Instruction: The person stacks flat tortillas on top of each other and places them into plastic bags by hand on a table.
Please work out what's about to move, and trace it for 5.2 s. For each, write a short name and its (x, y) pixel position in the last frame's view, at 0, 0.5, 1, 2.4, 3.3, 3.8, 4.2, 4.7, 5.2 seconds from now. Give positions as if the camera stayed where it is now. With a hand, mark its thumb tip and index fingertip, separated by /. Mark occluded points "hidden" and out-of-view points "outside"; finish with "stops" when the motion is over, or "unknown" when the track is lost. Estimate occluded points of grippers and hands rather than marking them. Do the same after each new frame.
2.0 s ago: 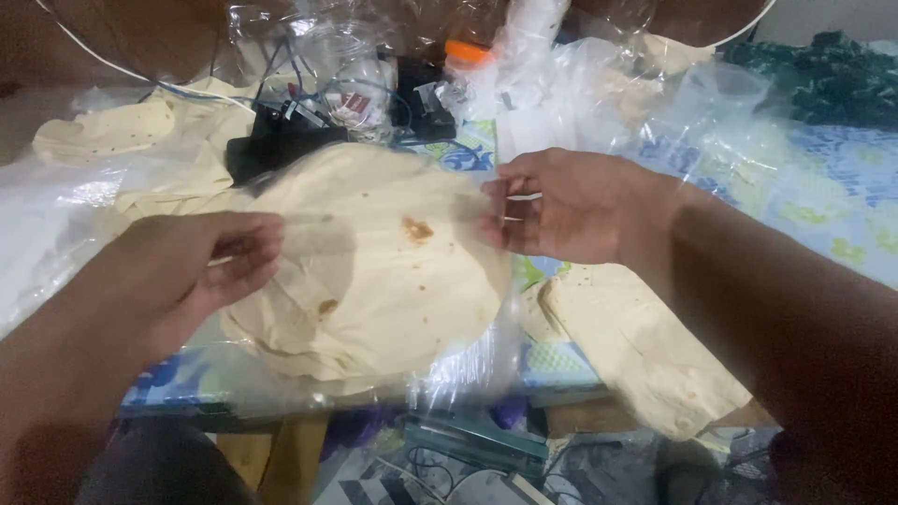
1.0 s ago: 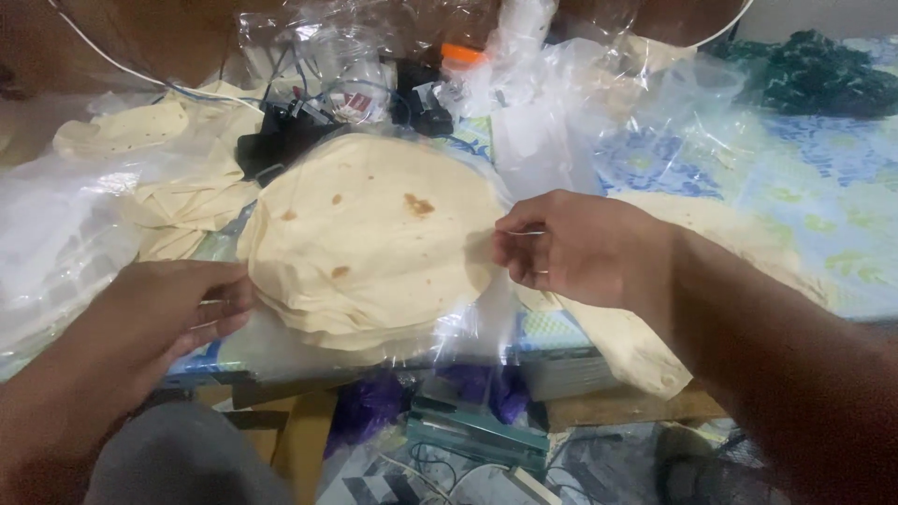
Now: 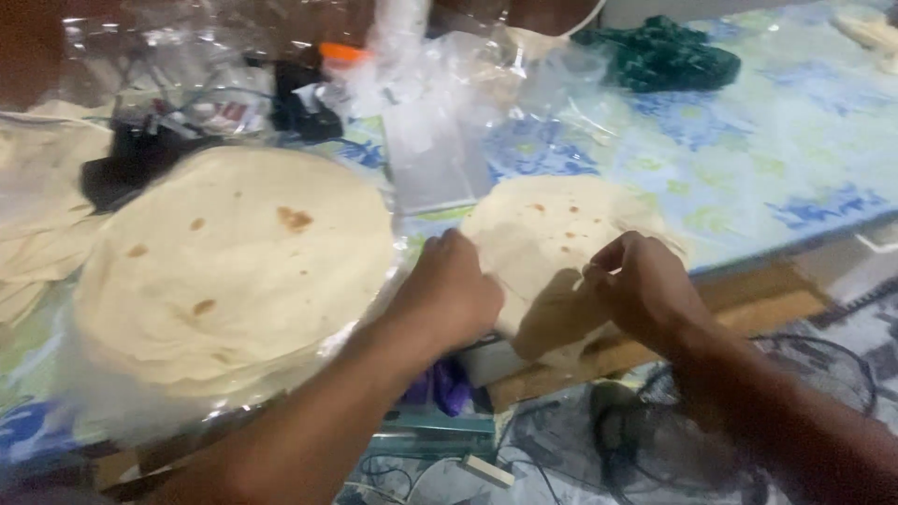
tortilla with two brown spots: (561, 252) (581, 240) (569, 234) (881, 126) (186, 41) (196, 237) (212, 251) (199, 226) (199, 226)
left hand: (492, 280)/(470, 258) (498, 297)/(479, 263) (523, 281)/(493, 262) (582, 278)/(543, 228) outside/(49, 65) (56, 284)/(72, 310) (68, 255)/outside (240, 191)/(202, 166) (242, 190)/(203, 168)
right hand: (591, 274)/(596, 283) (528, 305)/(513, 287) (582, 233)/(605, 235) (688, 185)/(672, 186) outside/(296, 16) (298, 216)/(303, 241) (338, 233)/(381, 205) (368, 171)/(389, 181) (426, 181)/(454, 176)

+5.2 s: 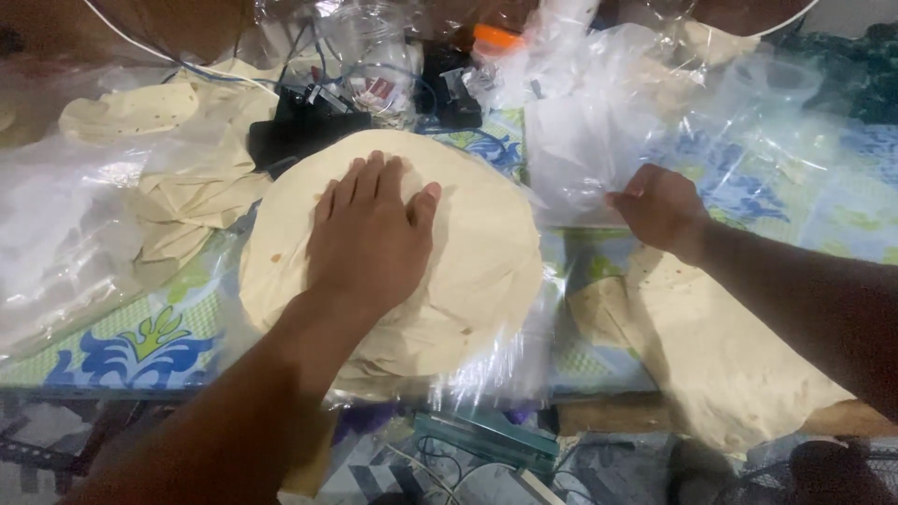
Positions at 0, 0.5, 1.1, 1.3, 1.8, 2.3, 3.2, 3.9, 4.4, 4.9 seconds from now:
clear plastic sheet: (578, 166) (621, 123) (628, 172) (627, 176) (691, 209) (772, 213) (484, 209) (109, 183) (343, 142) (410, 183)
left hand: (430, 196)/(395, 163) (420, 133)/(407, 147) (572, 181)/(571, 199) (624, 199)/(616, 215) (684, 191)/(652, 238) (693, 170)/(703, 172) (328, 119)/(328, 169) outside (209, 153)/(241, 43) (285, 157)/(299, 183)
right hand: (605, 202)/(639, 201) (734, 22)/(725, 27) (614, 243)/(667, 193) (658, 253)/(678, 246) (727, 207)/(702, 216) (758, 221)/(741, 245) (597, 144)/(596, 187) (665, 55)/(594, 156) (707, 57)/(482, 288) (525, 167)/(491, 181)

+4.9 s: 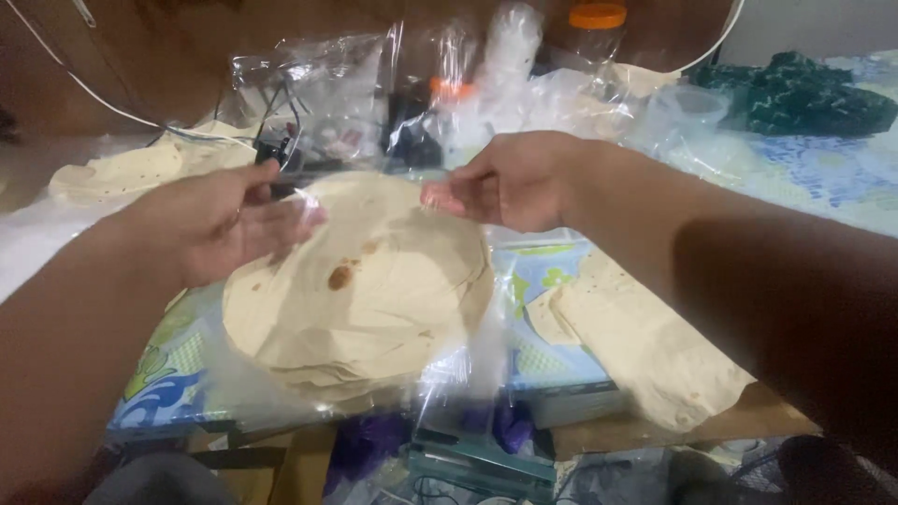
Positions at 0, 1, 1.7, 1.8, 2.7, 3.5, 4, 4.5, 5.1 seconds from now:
clear plastic sheet: (368, 175) (351, 284) (405, 272) stops
tortilla with an orange scorch patch: hidden hidden (557, 299) (557, 299) (581, 283) (624, 277) (645, 301) (648, 292) (614, 257)
small pile of speckled tortillas: (657, 344) (657, 344) (657, 344) (657, 344) (657, 344) (702, 322) (730, 333) (736, 334) (702, 324)
left hand: (272, 168)/(283, 192) (213, 277)/(220, 298) (225, 255)/(201, 241) (350, 241)/(341, 226) (583, 298)/(553, 268) (609, 283)/(615, 262) (617, 309)/(653, 295) (614, 307)/(658, 281) (590, 251)/(633, 234)
right hand: (462, 165)/(439, 180) (461, 242)/(458, 262) (581, 313)/(593, 329) (619, 336)/(645, 339) (673, 310)/(685, 292) (657, 258)/(691, 263) (647, 286)/(620, 280) (653, 275)/(654, 287) (680, 253)/(671, 259)

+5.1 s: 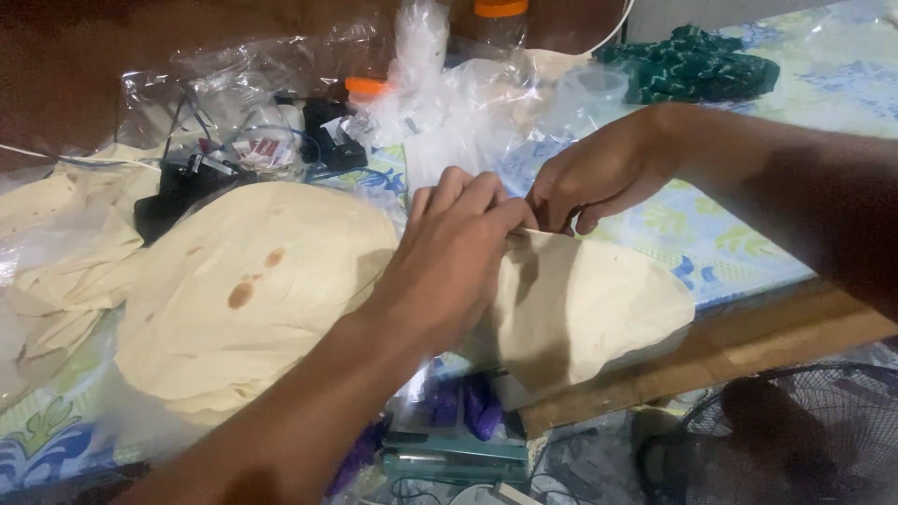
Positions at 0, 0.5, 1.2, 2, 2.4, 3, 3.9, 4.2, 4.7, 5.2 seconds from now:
tortilla with an orange scorch patch: (516, 245) (506, 239) (467, 154) (390, 202) (395, 189) (560, 228) (537, 228) (514, 218) (497, 151) (489, 218)
small pile of speckled tortillas: (582, 302) (569, 291) (546, 265) (636, 267) (646, 294) stops
left hand: (486, 243)/(524, 222) (468, 243)/(509, 225) (510, 170)/(502, 216) (379, 172)/(380, 179) (389, 161)/(437, 176) (483, 147)/(453, 203) (502, 192)/(490, 191) (484, 174)/(466, 185) (380, 152)/(398, 149) (397, 151)/(419, 171)
right hand: (578, 233)/(571, 240) (533, 221)/(536, 232) (543, 136)/(541, 142) (636, 175)/(662, 160) (500, 174)/(489, 198) (586, 224)/(568, 154) (504, 187)/(553, 243) (514, 187)/(540, 228) (554, 191)/(537, 149) (577, 184)/(566, 201)

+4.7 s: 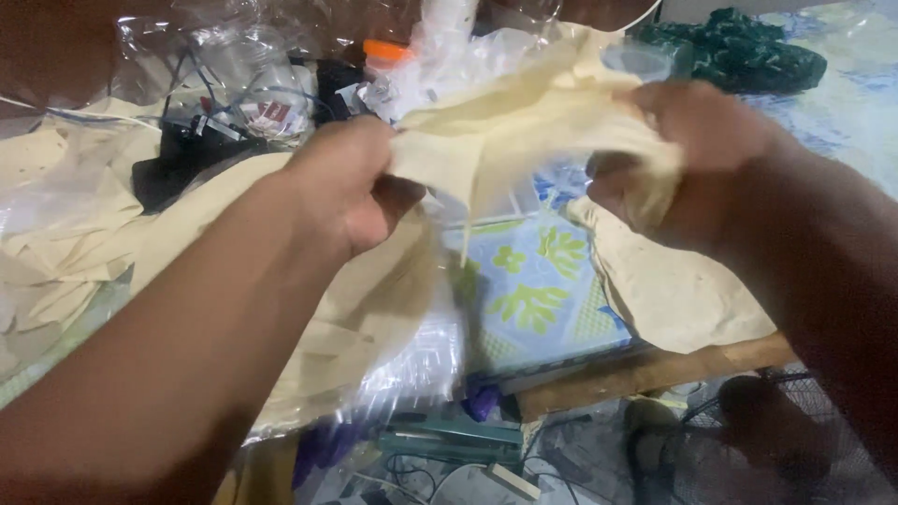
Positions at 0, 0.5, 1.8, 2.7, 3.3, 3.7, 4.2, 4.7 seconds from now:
tortilla with an orange scorch patch: (526, 126) (512, 199) (271, 197) (258, 260) (292, 268) (278, 254) stops
left hand: (395, 121)/(414, 119) (415, 120)/(435, 144) (95, 127)/(153, 142) (116, 300)/(129, 319) (336, 210)/(269, 168) (345, 232)/(280, 168) (333, 230)/(270, 178) (168, 253)/(156, 267)
right hand: (586, 174)/(569, 126) (608, 168)/(592, 185) (422, 92)/(392, 121) (398, 221)/(417, 241) (379, 170)/(411, 177) (274, 172)/(284, 171) (284, 175)/(318, 166) (485, 196)/(513, 202)

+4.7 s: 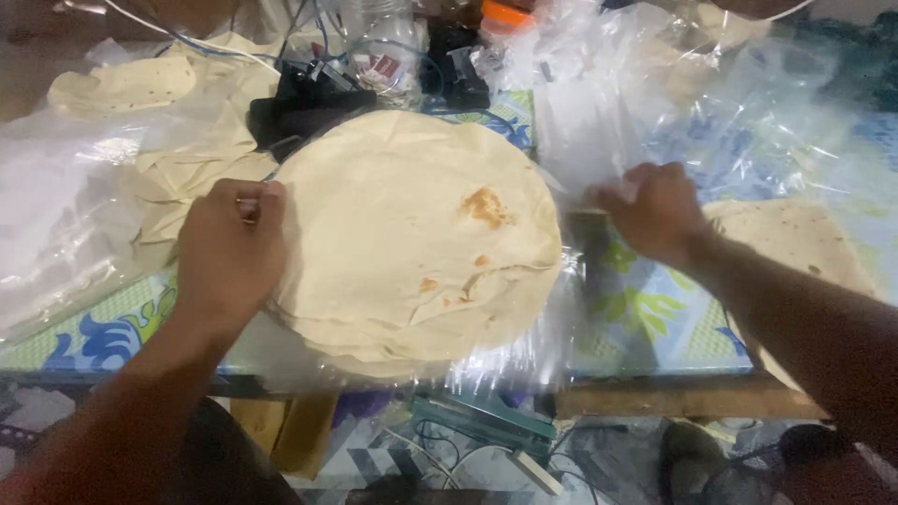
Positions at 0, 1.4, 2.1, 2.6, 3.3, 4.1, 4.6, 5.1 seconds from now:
clear plastic sheet: (586, 147) (688, 95) (719, 237) (839, 173) (760, 169) (660, 199) (815, 152) (787, 223)
left hand: (278, 191)/(263, 203) (642, 109)/(649, 137) (709, 196)/(715, 227) (566, 86)/(594, 107) (741, 123)/(707, 160) (633, 156)/(628, 167) (547, 60)/(549, 63) (665, 142)/(662, 181)
right hand: (601, 184)/(629, 195) (762, 47)/(731, 45) (752, 188)/(694, 234) outside (819, 181)/(752, 164) (734, 176)/(680, 189) outside outside

